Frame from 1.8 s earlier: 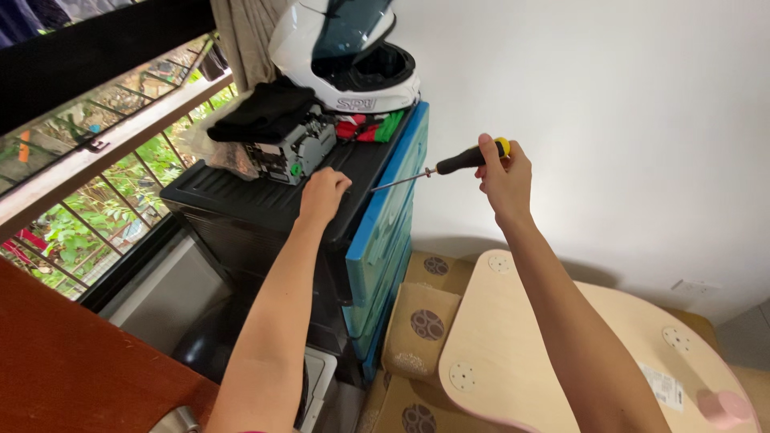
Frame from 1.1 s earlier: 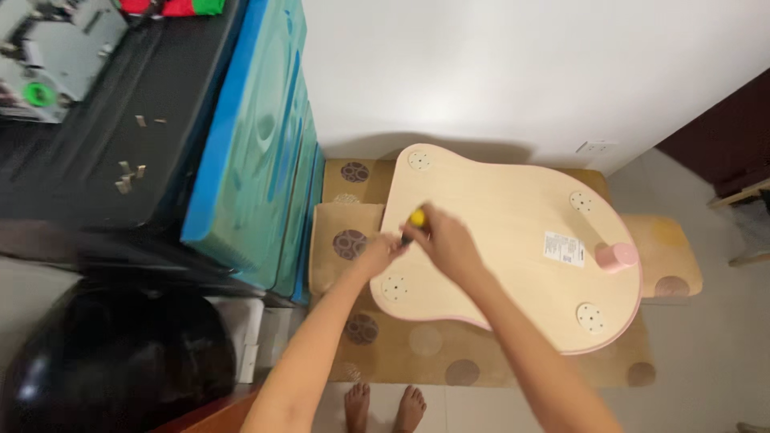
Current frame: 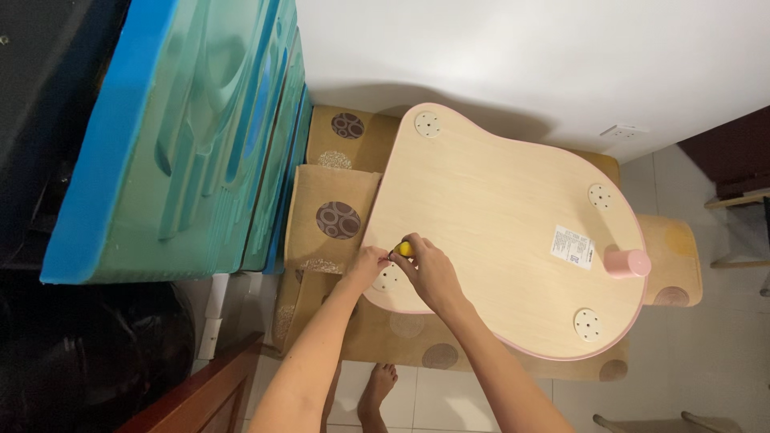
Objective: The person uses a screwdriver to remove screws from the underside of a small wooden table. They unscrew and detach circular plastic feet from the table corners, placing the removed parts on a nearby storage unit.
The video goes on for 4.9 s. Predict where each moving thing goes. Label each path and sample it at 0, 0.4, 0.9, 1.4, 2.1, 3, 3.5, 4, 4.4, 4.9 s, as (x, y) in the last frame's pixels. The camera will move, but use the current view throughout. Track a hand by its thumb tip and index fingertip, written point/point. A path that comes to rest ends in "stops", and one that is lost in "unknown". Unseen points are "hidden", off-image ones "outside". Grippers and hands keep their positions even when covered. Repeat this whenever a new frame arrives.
black and yellow screwdriver: (401, 251) (392, 258) (393, 257) (384, 260) (390, 257) (383, 252) (389, 252) stops
right hand: (393, 256)/(405, 247) (388, 270)/(395, 255) (395, 259)/(407, 253) (402, 273)/(382, 266) (398, 268)/(386, 255) (386, 252)/(399, 250) (389, 261)/(393, 251) (398, 258)/(399, 253) (394, 256)/(401, 249) (383, 261)/(407, 257)

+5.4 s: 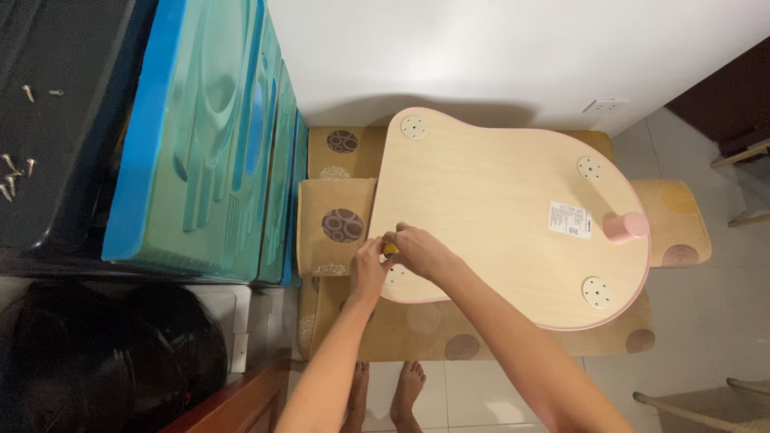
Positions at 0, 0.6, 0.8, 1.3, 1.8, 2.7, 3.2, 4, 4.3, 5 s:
black and yellow screwdriver: (389, 249) (384, 251) (388, 246) (388, 252) (386, 247) (388, 243) (392, 241) (393, 237) (393, 244) (406, 246)
left hand: (398, 255)/(388, 243) (394, 261)/(387, 251) (390, 258)/(383, 247) (391, 258)/(387, 247) (394, 254)/(386, 237) (398, 255)/(389, 243) (396, 253)/(390, 246) (394, 253)/(390, 239) (397, 256)/(391, 243) (378, 281)/(378, 264)
right hand: (397, 251)/(394, 242) (397, 256)/(389, 249) (383, 258)/(396, 241) (405, 250)/(385, 246) (392, 252)/(387, 240) (385, 253)/(389, 237) (384, 250)/(402, 238) (391, 249)/(397, 234) (388, 249)/(388, 236) (411, 236)/(408, 221)

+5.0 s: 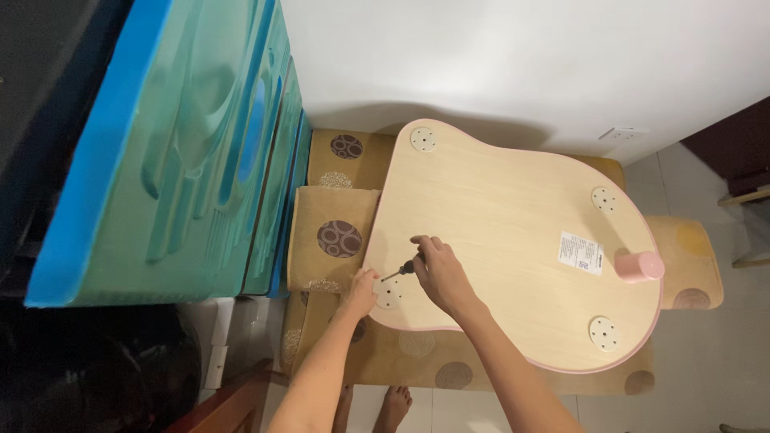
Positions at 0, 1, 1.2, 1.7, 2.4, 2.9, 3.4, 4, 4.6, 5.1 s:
black and yellow screwdriver: (409, 267) (419, 252) (427, 249) (438, 247) (394, 92) (360, 156) (361, 167) (406, 297) (392, 286) (389, 282)
small metal screw: hidden (386, 274) (393, 274) (333, 269) (225, 313) hidden hidden outside stops
left hand: (375, 295)/(376, 277) (390, 277)/(386, 271) (400, 275)/(393, 271) (347, 256)/(345, 246) (277, 293)/(280, 275) (52, 31)/(46, 9) (94, 36)/(92, 35) (379, 291)/(383, 285) (386, 294)/(382, 291) (382, 293)/(382, 285)
right hand: (415, 257)/(414, 241) (421, 253)/(431, 238) (428, 244)/(436, 218) (494, 208)/(574, 92) outside (416, 177)/(393, 184) (414, 182)/(392, 190) (413, 290)/(428, 271) (386, 285)/(397, 269) (380, 283)/(402, 283)

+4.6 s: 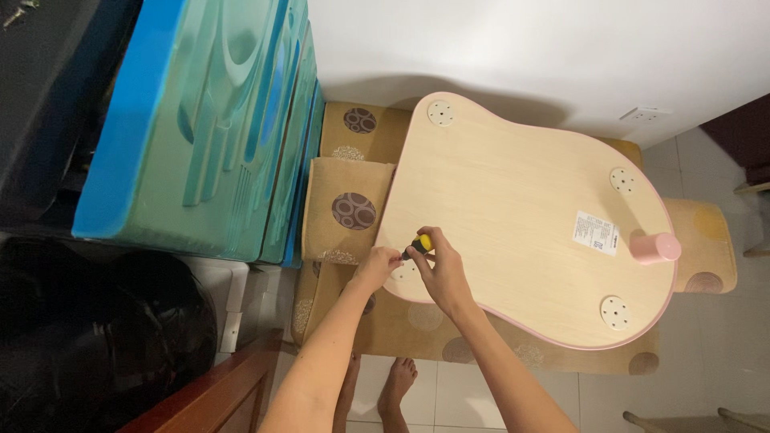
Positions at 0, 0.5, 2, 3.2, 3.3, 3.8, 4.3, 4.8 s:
black and yellow screwdriver: (415, 249) (412, 246) (405, 256) (404, 255) (401, 254) stops
right hand: (410, 248)/(421, 233) (402, 247)/(425, 248) (394, 255)/(423, 258) (394, 259)/(420, 254) (396, 259)/(416, 257) (399, 261)/(407, 251) (415, 266)/(396, 253) (404, 268)/(400, 267)

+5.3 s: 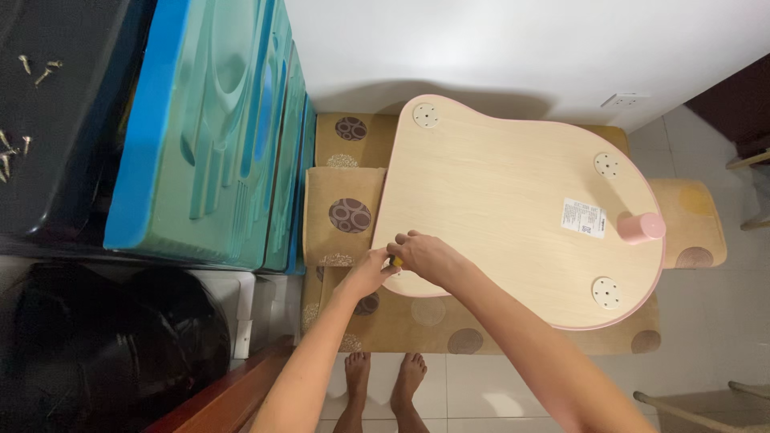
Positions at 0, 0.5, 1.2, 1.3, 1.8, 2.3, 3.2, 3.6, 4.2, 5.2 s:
black and yellow screwdriver: (395, 261) (390, 259) (394, 259) (392, 256) (393, 258) (399, 257) (398, 258) (395, 254) (401, 252) (413, 233)
left hand: (399, 270)/(396, 258) (403, 270)/(400, 250) (395, 268)/(388, 255) (395, 265)/(388, 253) (396, 268)/(395, 255) (399, 267)/(398, 253) (401, 268)/(398, 256) (400, 265)/(396, 256) (382, 278)/(386, 269) (394, 262)/(391, 258)
right hand: (404, 265)/(397, 255) (393, 268)/(386, 258) (411, 255)/(390, 253) (409, 258)/(385, 255) (413, 261)/(385, 256) (407, 265)/(386, 254) (397, 266)/(399, 243) (393, 264)/(405, 248) (403, 256)/(400, 253) (411, 237)/(416, 208)

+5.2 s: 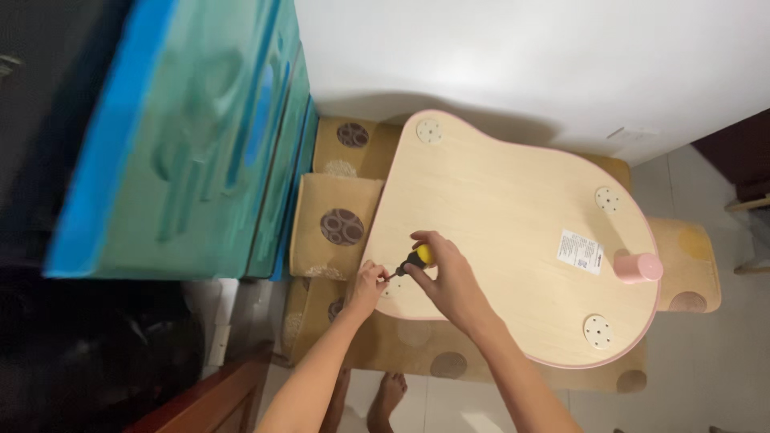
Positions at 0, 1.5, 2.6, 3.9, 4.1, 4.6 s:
black and yellow screwdriver: (410, 263) (256, 53) (442, 273) (396, 299) stops
small metal screw: (385, 279) outside outside hidden hidden hidden
left hand: (387, 282)/(385, 278) outside (367, 261)/(364, 257) (397, 315)/(401, 296) (405, 309)/(400, 302) (407, 308)/(404, 300)
right hand: (408, 268)/(415, 238) (349, 21)/(349, 45) (457, 266)/(473, 255) (406, 318)/(391, 304) (394, 313)/(411, 296) (399, 312)/(410, 295)

